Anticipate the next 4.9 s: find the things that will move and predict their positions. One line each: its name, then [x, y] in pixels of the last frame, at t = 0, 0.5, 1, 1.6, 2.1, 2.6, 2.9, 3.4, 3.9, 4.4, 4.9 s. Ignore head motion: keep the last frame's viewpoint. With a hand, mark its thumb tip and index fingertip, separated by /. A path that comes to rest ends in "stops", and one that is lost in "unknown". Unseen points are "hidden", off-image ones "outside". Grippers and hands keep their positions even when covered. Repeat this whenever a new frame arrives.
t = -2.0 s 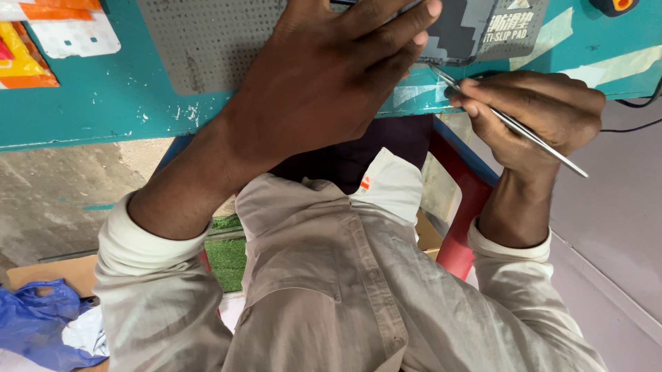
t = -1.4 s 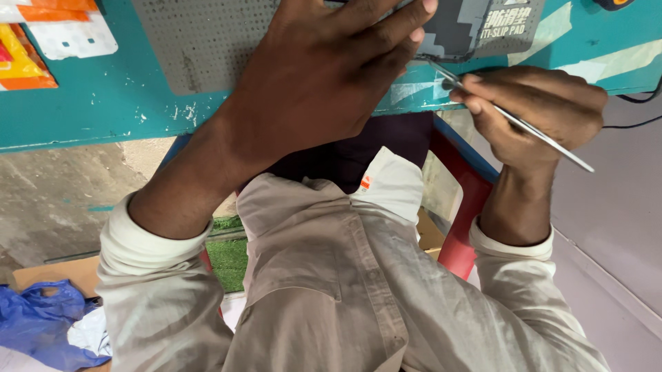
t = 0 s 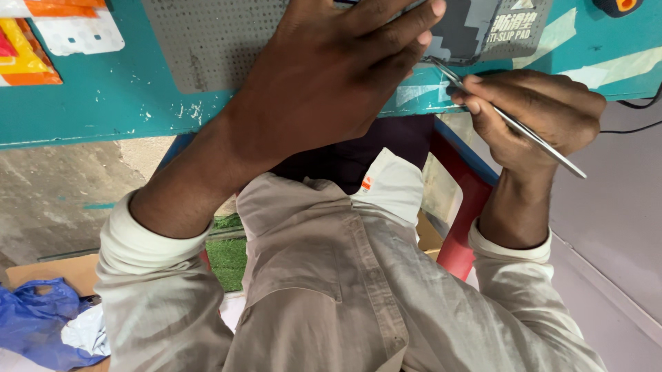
left hand: [382, 77]/[406, 46] [387, 72]/[406, 45] [394, 71]/[407, 46] [391, 73]/[406, 47] [393, 71]/[407, 48] [392, 74]/[403, 47] [384, 75]/[401, 45] [386, 74]/[406, 43] [383, 88]/[385, 74] [373, 77]/[371, 66] [387, 79]/[390, 60]
right hand: [464, 89]/[476, 74] [456, 91]/[465, 79] [464, 92]/[474, 77] [462, 93]/[471, 80] [464, 89]/[476, 77] [459, 90]/[469, 76] [462, 93]/[470, 80] [462, 98]/[475, 78] [466, 116]/[482, 82] [478, 113]/[490, 79] [480, 116]/[485, 79]

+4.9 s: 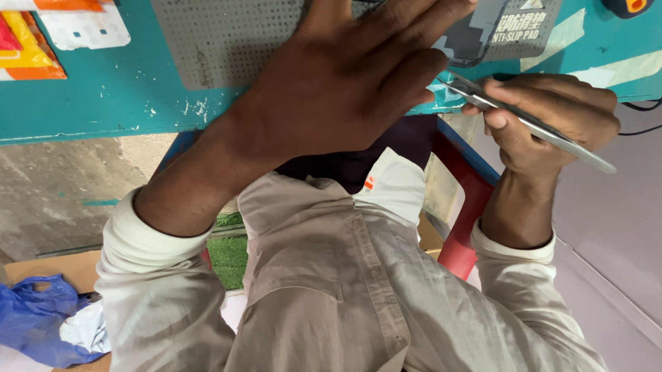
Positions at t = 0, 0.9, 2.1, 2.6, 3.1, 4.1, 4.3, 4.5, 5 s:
metal tweezers: [528, 122] [522, 129] [519, 123] [507, 122] [505, 121] [537, 108] [542, 110] [542, 110] [534, 111]
translucent phone back cover with black patch: [471, 25] [456, 23] [466, 22] [462, 21] [464, 21] outside outside outside outside
left hand: [395, 76]/[399, 57] [393, 93]/[385, 84] [386, 72]/[389, 58] [377, 64]/[373, 63] [376, 64]/[374, 62] [386, 66]/[395, 45] [401, 62]/[383, 56] [399, 63]/[386, 45] [401, 44]/[386, 37]
right hand: [489, 114]/[494, 77] [479, 126]/[486, 88] [474, 95]/[484, 77] [464, 94]/[471, 80] [459, 90]/[469, 77] [501, 79]/[503, 60] [508, 83]/[508, 59] [507, 85]/[509, 61] [497, 90]/[514, 54]

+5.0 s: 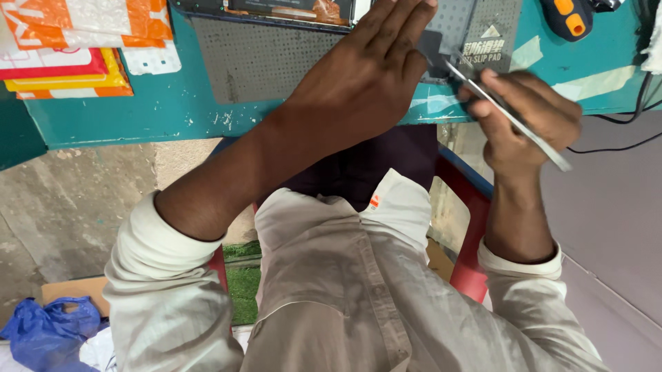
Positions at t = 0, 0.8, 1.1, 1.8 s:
metal tweezers: [507, 115] [484, 107] [483, 108] [523, 104]
translucent phone back cover with black patch: [441, 21] [434, 37] [433, 36] [436, 25]
left hand: [393, 66]/[380, 61] [393, 96]/[382, 80] [386, 80]/[376, 79] [382, 80]/[393, 68]
right hand: [472, 97]/[486, 69] [440, 107]/[452, 78] [438, 108]/[449, 80] [498, 105]/[528, 47]

